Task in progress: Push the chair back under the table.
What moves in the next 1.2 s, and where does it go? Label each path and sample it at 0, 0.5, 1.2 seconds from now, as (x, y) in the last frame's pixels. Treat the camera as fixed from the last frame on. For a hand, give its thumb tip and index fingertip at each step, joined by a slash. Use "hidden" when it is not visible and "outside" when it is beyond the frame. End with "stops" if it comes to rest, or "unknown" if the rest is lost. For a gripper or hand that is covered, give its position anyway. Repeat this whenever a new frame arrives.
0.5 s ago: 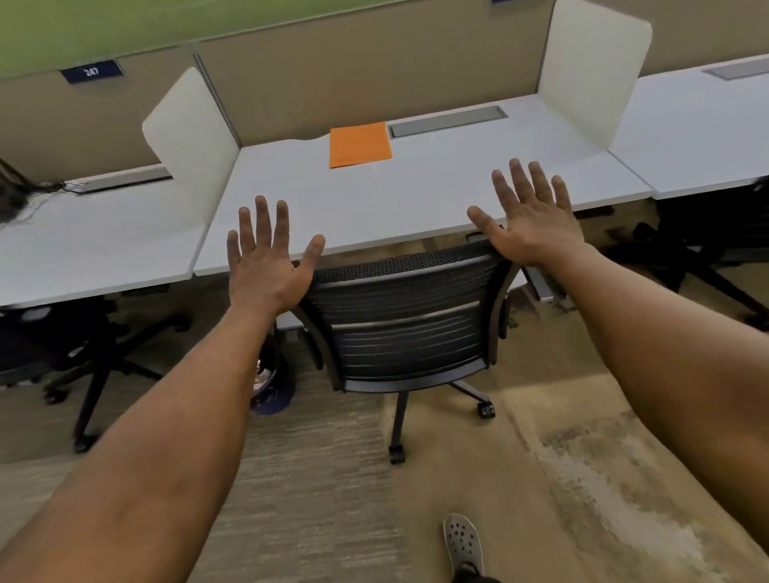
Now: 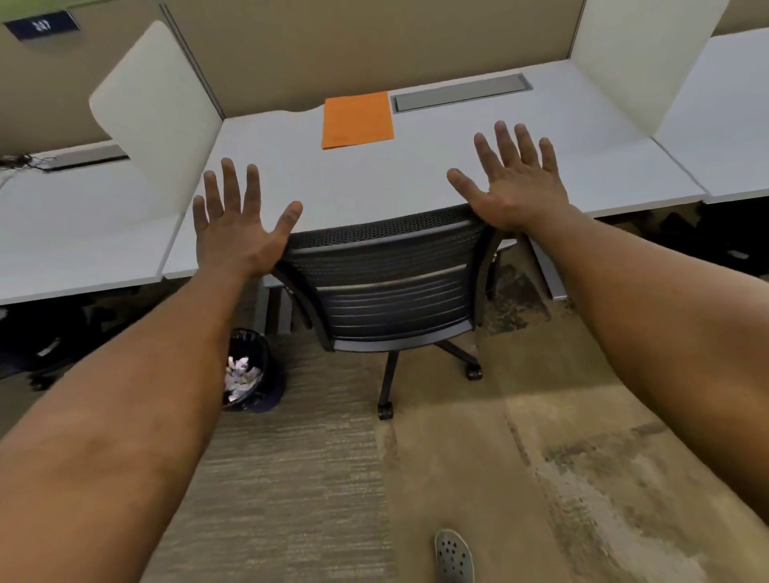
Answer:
black mesh office chair: (392, 285) (387, 244) (378, 237)
left hand: (294, 209)/(251, 167) (298, 165)/(256, 132) (279, 161)/(257, 141)
right hand: (455, 175)/(480, 133) (441, 131)/(466, 97) (430, 125)/(458, 99)

